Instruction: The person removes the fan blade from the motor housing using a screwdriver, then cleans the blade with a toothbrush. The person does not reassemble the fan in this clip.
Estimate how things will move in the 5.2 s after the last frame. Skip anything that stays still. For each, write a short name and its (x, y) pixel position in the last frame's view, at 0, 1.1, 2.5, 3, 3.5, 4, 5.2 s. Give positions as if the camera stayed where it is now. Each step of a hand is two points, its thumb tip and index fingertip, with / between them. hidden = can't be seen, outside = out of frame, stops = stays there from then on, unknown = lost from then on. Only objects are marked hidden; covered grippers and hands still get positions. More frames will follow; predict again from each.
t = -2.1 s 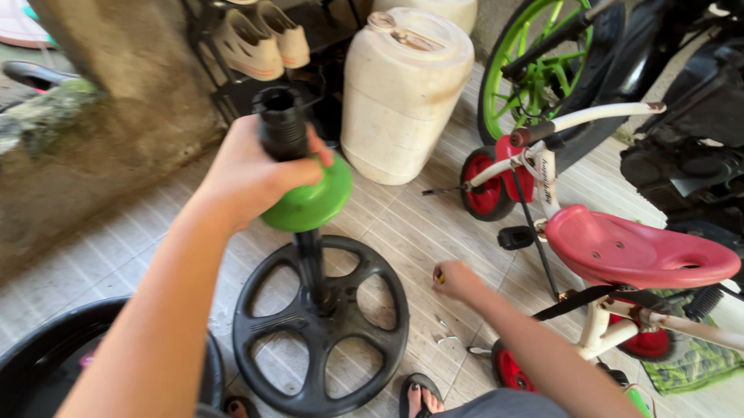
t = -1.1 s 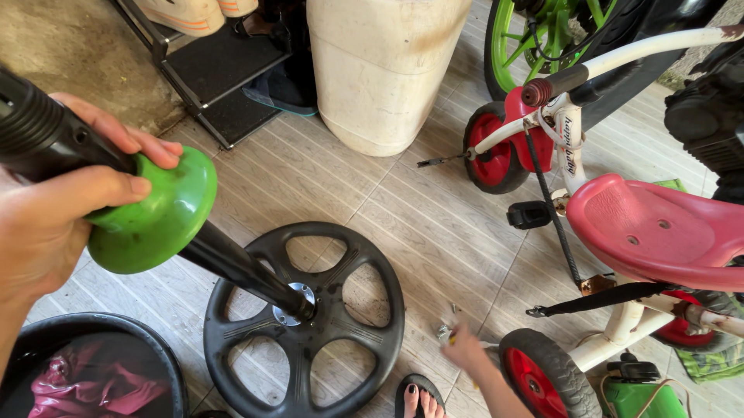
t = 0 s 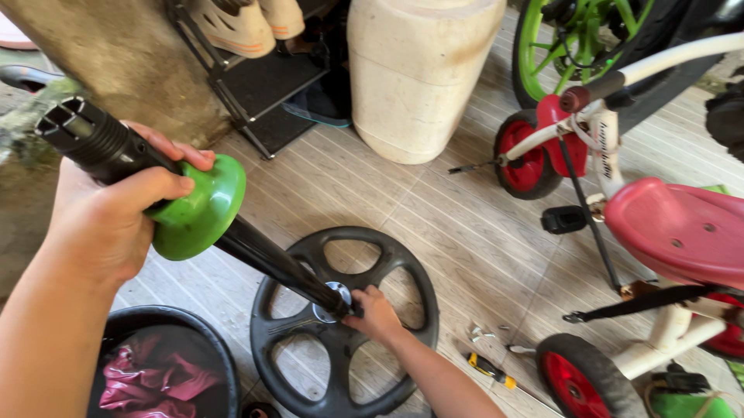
black fan pole with green collar: (230, 236) (128, 231) (219, 156) (141, 196) (261, 270) (329, 289) (420, 316)
left hand: (181, 186)/(166, 154) (4, 164)/outside outside outside (102, 278)/(112, 271) (198, 284)/(206, 277) (285, 256)/(309, 250)
right hand: (346, 324)/(349, 299) (337, 321)/(341, 306) (344, 301)/(336, 283) (423, 254)/(423, 246) (575, 210)/(516, 225) (577, 281)/(552, 251) (678, 409)/(675, 351)

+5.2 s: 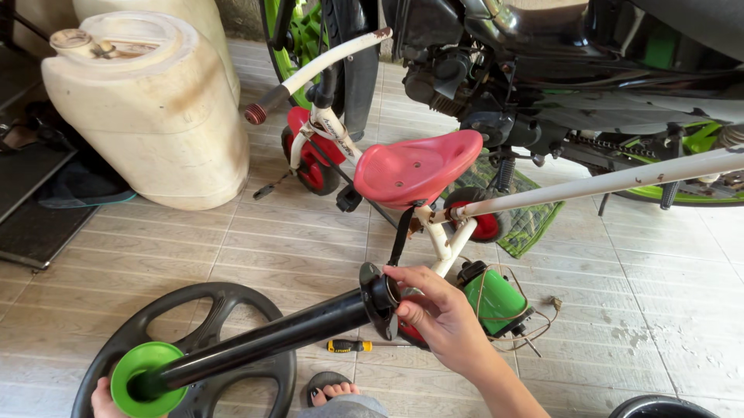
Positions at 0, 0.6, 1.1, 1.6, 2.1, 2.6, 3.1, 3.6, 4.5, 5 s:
black fan pole with green collar: (250, 346) (247, 360) (253, 351) (267, 335) (281, 330) (349, 327) (393, 332) (393, 328) stops
round black five-spoke fan base: (192, 360) (192, 360) (192, 360) (192, 360) (192, 360) (192, 360) (192, 360) (192, 360) (193, 378) (186, 367)
left hand: (97, 369)/(133, 345) (104, 372)/(142, 349) (113, 381)/(146, 354) (112, 372)/(154, 348) (139, 334)/(173, 330) (230, 324)/(237, 323) (272, 334)/(279, 339) (245, 400)/(238, 410) outside outside/(179, 413)
right hand: (394, 309)/(385, 270) (390, 315)/(382, 298) (388, 317)/(380, 281) (445, 274)/(415, 257) (448, 281)/(429, 281) (491, 337)/(471, 341) (498, 386)/(482, 396) (487, 391)/(467, 401) (475, 391)/(453, 413) (464, 379)/(456, 389)

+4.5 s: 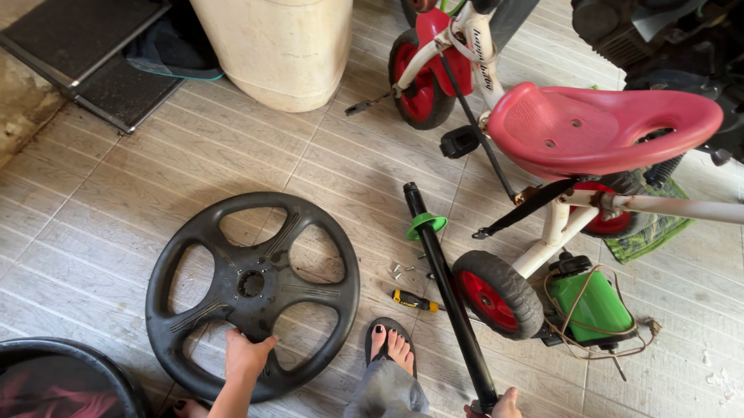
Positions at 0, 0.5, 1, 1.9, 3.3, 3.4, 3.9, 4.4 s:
black fan pole with green collar: (449, 293) (451, 296) (443, 285) (432, 278) (427, 286) stops
round black five-spoke fan base: (252, 287) (244, 276) (223, 269) (175, 274) (117, 250) (106, 255) (154, 238) (175, 233)
small round green fruit: hidden hidden hidden hidden (221, 86) (206, 87) (230, 98) (241, 103)
left hand: (275, 338)/(238, 332) (261, 328)/(231, 310) (221, 318)/(209, 295) (243, 378)/(236, 353) (114, 136)/(101, 168) (104, 142)/(98, 172) (111, 160)/(82, 196) (126, 158)/(96, 197)
right hand: (516, 389)/(484, 400) (509, 374)/(494, 379) (499, 340)/(509, 334) (463, 314)/(470, 308) (413, 291)/(411, 285) (414, 294)/(414, 289) (436, 295)/(436, 289) (441, 312)/(453, 294)

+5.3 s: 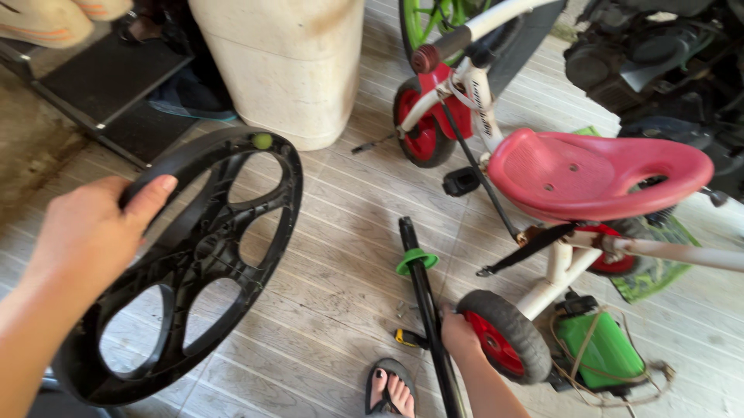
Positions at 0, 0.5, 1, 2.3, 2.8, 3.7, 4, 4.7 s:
round black five-spoke fan base: (200, 253) (198, 256) (193, 261) (166, 281) (155, 281) (173, 281) (175, 287) (169, 296)
green and white toothbrush: hidden (437, 310) (395, 257) (311, 170) (287, 154) (283, 151) (296, 148) (272, 139)
small round green fruit: (263, 142) (251, 138) (238, 137) (16, 97) hidden hidden hidden hidden
left hand: (166, 184)/(133, 217) (162, 180)/(128, 212) (161, 183)/(135, 207) (117, 204)/(126, 245) (99, 184)/(111, 232) (141, 201)/(140, 245) (155, 211)/(146, 253) (141, 210)/(146, 254)
right hand: (450, 322)/(445, 308) (445, 316)/(446, 310) (425, 230)/(416, 234) (254, 127)/(270, 138) (266, 103)/(231, 114) (257, 179)/(274, 168) (262, 173)/(303, 179) (233, 101)/(215, 108)

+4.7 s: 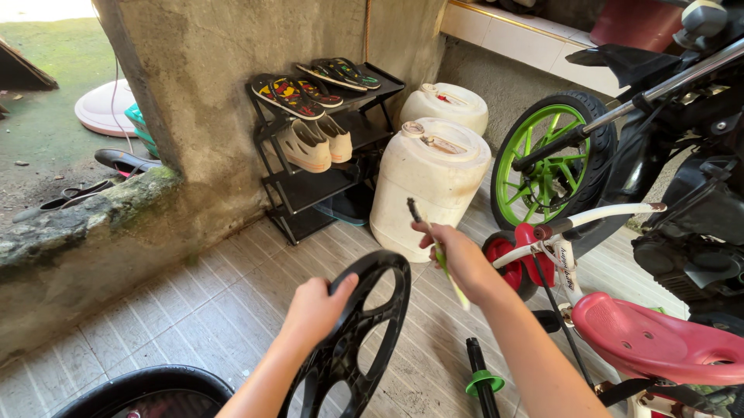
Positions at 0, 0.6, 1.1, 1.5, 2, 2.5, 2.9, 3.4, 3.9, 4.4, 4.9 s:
round black five-spoke fan base: (346, 337) (367, 339) (370, 343) (373, 345) (369, 340) (360, 338) (355, 339) (360, 335) (367, 329) (381, 317) (382, 309)
green and white toothbrush: (438, 253) (413, 288) (388, 305) (402, 297) (449, 273) (476, 289) (487, 296) (452, 281) (420, 293) (389, 317) (363, 319)
small round green fruit: (436, 254) (317, 306) (192, 359) stops
left hand: (354, 276)/(335, 303) (347, 254)/(346, 294) (356, 258)/(355, 295) (358, 259)/(355, 297) (369, 271)/(353, 291) (369, 276)/(352, 296) (371, 282)/(350, 297) (367, 276)/(350, 293) (366, 262)/(354, 289) (361, 243)/(364, 278) (358, 237)/(362, 273)
right hand: (431, 230)/(410, 228) (413, 290)/(413, 280) (393, 305)/(385, 298) (407, 299)/(407, 290) (453, 279)/(452, 272) (468, 282)/(473, 282) (469, 285)/(476, 283) (450, 284)/(452, 284) (423, 296)/(426, 292) (388, 328)/(388, 325) (359, 329)/(359, 331)

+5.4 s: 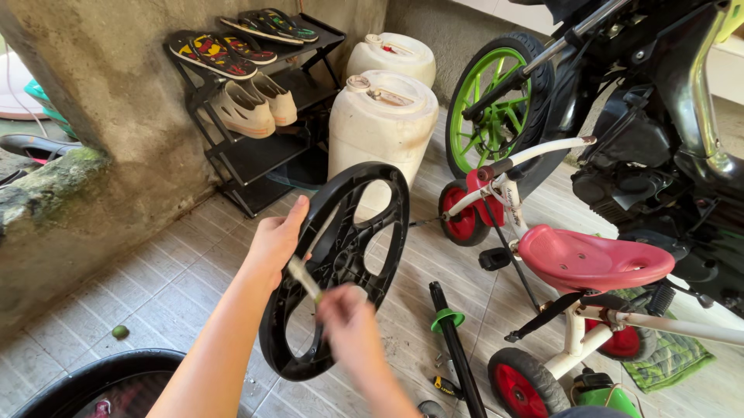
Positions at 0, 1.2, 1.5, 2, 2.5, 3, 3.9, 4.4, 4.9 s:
round black five-spoke fan base: (339, 265) (334, 245) (325, 232) (327, 255) (325, 266) (321, 285) (314, 288) (307, 294) (303, 303)
green and white toothbrush: (316, 294) (298, 335) (339, 372) (352, 297) (317, 309) (338, 321) (321, 284) (326, 290) (327, 312)
left hand: (303, 198)/(314, 232) (272, 182)/(290, 217) (289, 189)/(288, 209) (267, 191)/(269, 223) (266, 191)/(267, 227) (276, 200)/(275, 238) (296, 206)/(296, 235) (298, 211)/(297, 241) (321, 258)/(312, 253)
right hand: (328, 308)/(326, 307) (311, 354)/(309, 352) (340, 375)/(343, 374) (343, 306)/(339, 306) (324, 318)/(324, 320) (335, 318)/(336, 317) (320, 296)/(321, 283) (323, 298)/(317, 287) (325, 314)/(318, 299)

